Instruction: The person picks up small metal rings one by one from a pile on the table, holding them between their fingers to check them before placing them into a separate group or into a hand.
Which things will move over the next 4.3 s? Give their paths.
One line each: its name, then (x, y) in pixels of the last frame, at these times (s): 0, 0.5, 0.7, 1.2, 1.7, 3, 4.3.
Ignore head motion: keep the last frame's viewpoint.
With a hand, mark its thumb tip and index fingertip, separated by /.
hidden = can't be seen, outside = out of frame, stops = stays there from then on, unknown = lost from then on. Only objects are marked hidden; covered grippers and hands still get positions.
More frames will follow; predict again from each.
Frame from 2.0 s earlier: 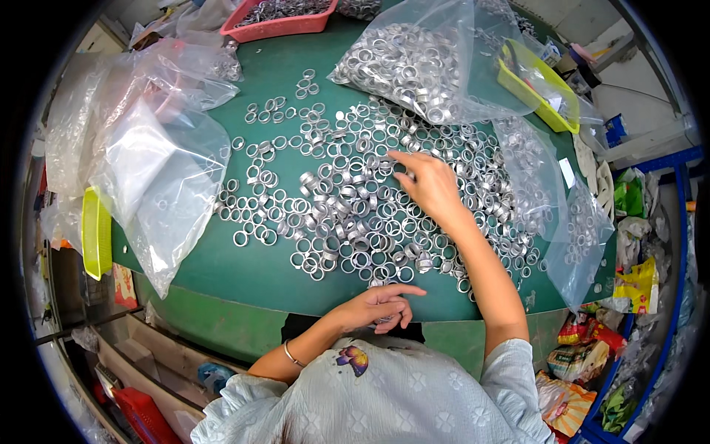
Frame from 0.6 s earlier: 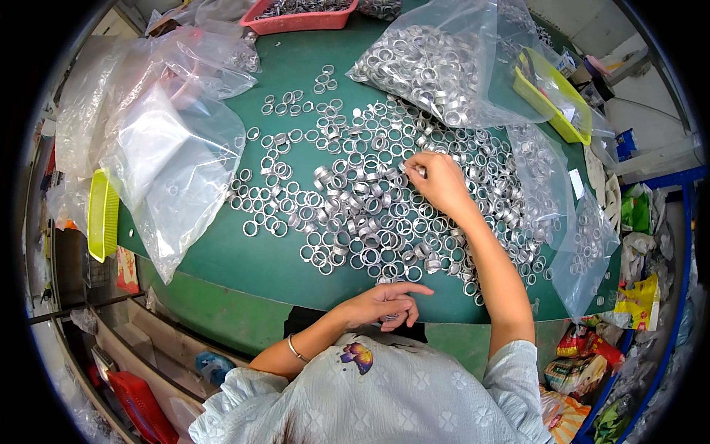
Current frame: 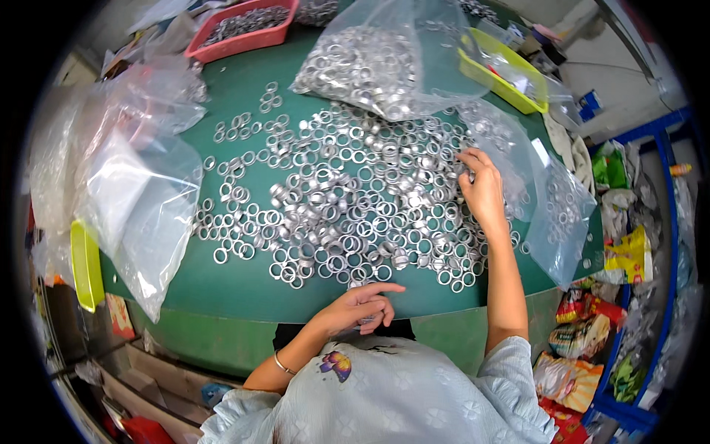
left hand: (385, 302)/(404, 290) (380, 304)/(397, 290) (380, 302)/(396, 289) (379, 301)/(393, 286) stops
right hand: (467, 176)/(462, 159) (492, 177)/(486, 161) (468, 195)/(463, 176) (423, 235)/(418, 213) (458, 225)/(454, 226) (508, 212)/(513, 207) (520, 220)/(526, 213)

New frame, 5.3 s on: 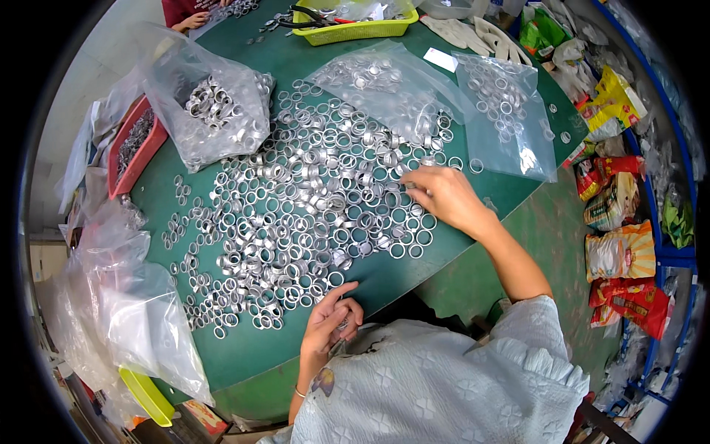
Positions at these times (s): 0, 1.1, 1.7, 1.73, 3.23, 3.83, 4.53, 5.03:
small clear plastic bag of metal pieces: (386, 87) (386, 87) (376, 51) (376, 52) (381, 69) stops
small silver metal ring: hidden hidden hidden hidden hidden hidden (327, 155) (341, 137)
right hand: (414, 192)/(403, 179) (396, 123)/(381, 99) (395, 68)/(387, 40) (395, 69)/(388, 43) (310, 146)/(312, 147) (319, 176)/(321, 168) (331, 163)/(327, 150) (327, 154)/(336, 157)

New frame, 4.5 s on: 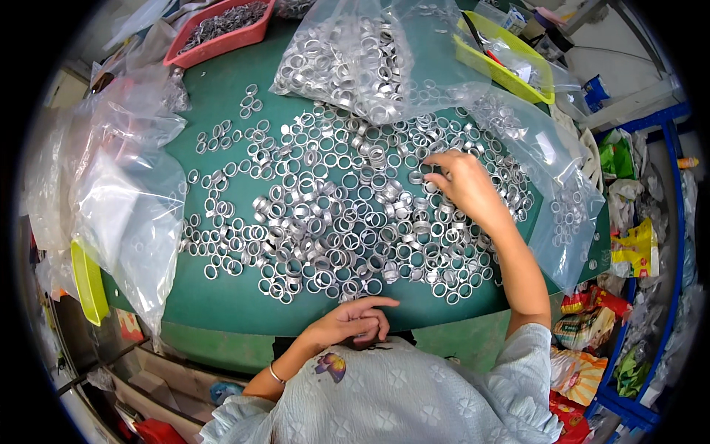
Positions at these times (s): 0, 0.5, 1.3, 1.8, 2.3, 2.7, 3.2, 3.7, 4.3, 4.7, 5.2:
handful of small metal rings: hidden hidden hidden hidden (377, 341) (387, 332) (394, 322) (384, 323) (401, 313) (396, 333) (391, 329)
small silver metal ring: (427, 169) (456, 165) (402, 26) hidden hidden hidden hidden hidden hidden hidden hidden
small silver metal ring: hidden hidden hidden hidden (472, 252) (441, 292) (417, 292) hidden hidden hidden hidden
small silver metal ring: hidden hidden hidden hidden hidden hidden hidden hidden hidden (407, 313) (434, 267)
left hand: (378, 323)/(398, 303) (378, 321)/(398, 302) (377, 319)/(396, 298) (376, 321)/(394, 299) (393, 324)/(407, 306) (397, 309)/(414, 302) (394, 299)/(413, 295) (380, 301)/(398, 290) (386, 288)/(414, 287) (399, 304)/(423, 312) (399, 301)/(406, 315)
right hand: (428, 178)/(429, 164) (436, 172)/(438, 178) (380, 46)/(393, 42) (501, 208)/(497, 194) (473, 262)/(478, 251) (441, 299)/(446, 293) (423, 308)/(426, 301) (420, 279)/(423, 279) (421, 312)/(424, 299) (409, 322)/(409, 310) (431, 278)/(435, 260)

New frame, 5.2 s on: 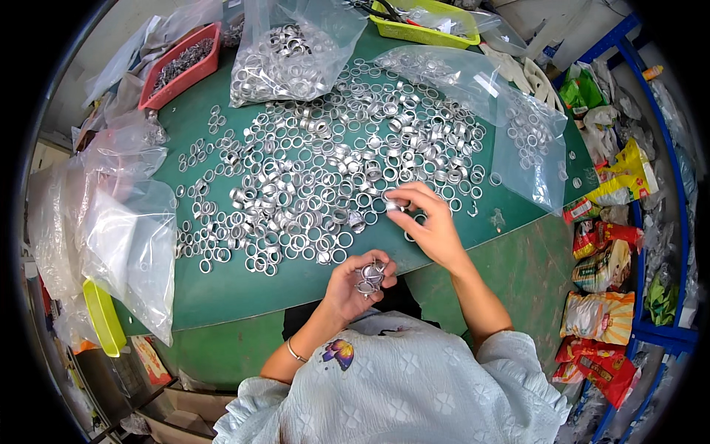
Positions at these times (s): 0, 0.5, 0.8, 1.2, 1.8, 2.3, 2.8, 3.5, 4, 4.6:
handful of small metal rings: (371, 277) (381, 267) (385, 247) (389, 247) (403, 223) (414, 213) (413, 214) (408, 217) (410, 220) (413, 226)
left hand: (371, 248)/(382, 261) (388, 248)/(399, 233) (388, 228)/(398, 208) (388, 225)/(403, 220) (397, 203)/(406, 197) (411, 188)/(418, 187) (405, 189)/(420, 194) (398, 192)/(418, 195) (403, 199)/(417, 204) (402, 203)/(426, 201)
right hand: (393, 216)/(392, 199) (428, 175)/(429, 171) (416, 200)/(413, 204) (416, 183)/(423, 185) (422, 157)/(431, 142) (446, 143)/(445, 144) (433, 145)/(434, 143) (455, 126)/(460, 118) (443, 157)/(446, 152) (448, 110)/(451, 106)

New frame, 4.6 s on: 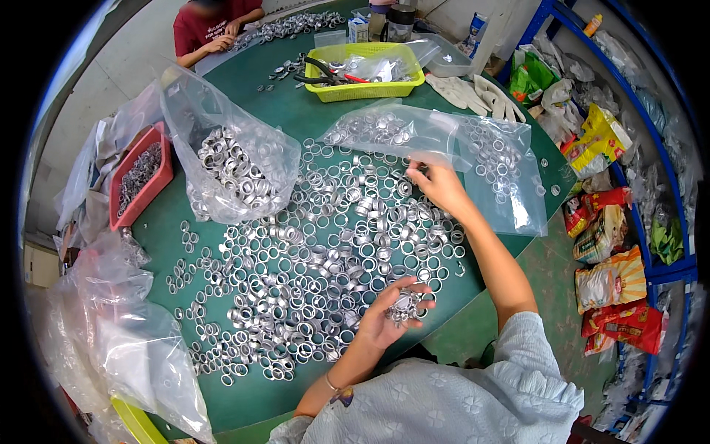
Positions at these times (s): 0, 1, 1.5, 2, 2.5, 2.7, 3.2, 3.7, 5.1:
small clear plastic bag of metal pieces: (390, 132) (390, 132) (390, 132) (390, 132) (390, 132) (390, 132) (390, 132) (390, 132) (374, 131)
handful of small metal rings: (405, 307) (399, 291) (400, 296) (401, 293) (400, 293) (396, 290) (410, 290) (467, 203) hidden
few small metal rings: hidden hidden hidden (431, 186) (414, 187) (423, 235) hidden hidden hidden
left hand: (389, 290)/(412, 279) (380, 286)/(395, 263) (383, 292)/(400, 270) (382, 290)/(400, 267) (383, 292)/(396, 266) (381, 285)/(391, 264) (396, 267)/(410, 246) (456, 182)/(464, 174) (358, 88)/(345, 79)
right hand: (410, 173)/(412, 167) (414, 205)/(413, 198) (411, 208)/(411, 203) (425, 166)/(411, 173) (419, 184)/(417, 187) (434, 224)/(423, 209) (410, 300)/(410, 272) (496, 175)/(508, 150) (452, 208)/(449, 201)

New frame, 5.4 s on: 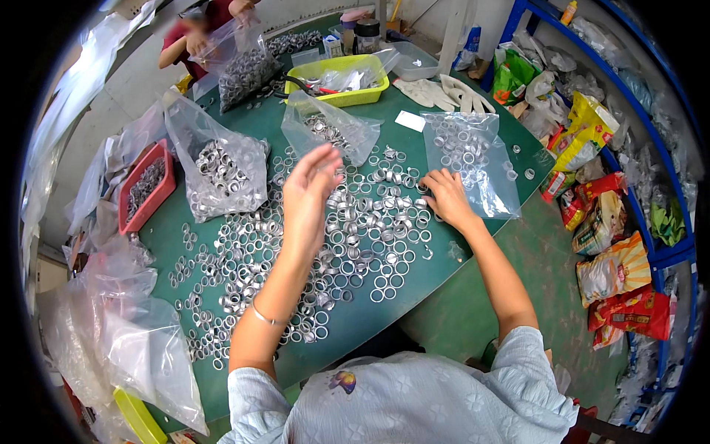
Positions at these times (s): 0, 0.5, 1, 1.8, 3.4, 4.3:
left hand: (332, 164)/(329, 147) (356, 273)/(361, 257) (374, 281)/(374, 262) (357, 277)/(358, 268) (350, 282)/(342, 261) (315, 283)/(302, 262)
right hand: (427, 193)/(425, 188) (430, 190)/(428, 190) (412, 206)/(413, 202) (419, 247)/(422, 236) (359, 256)/(365, 250) (376, 214)/(367, 211)

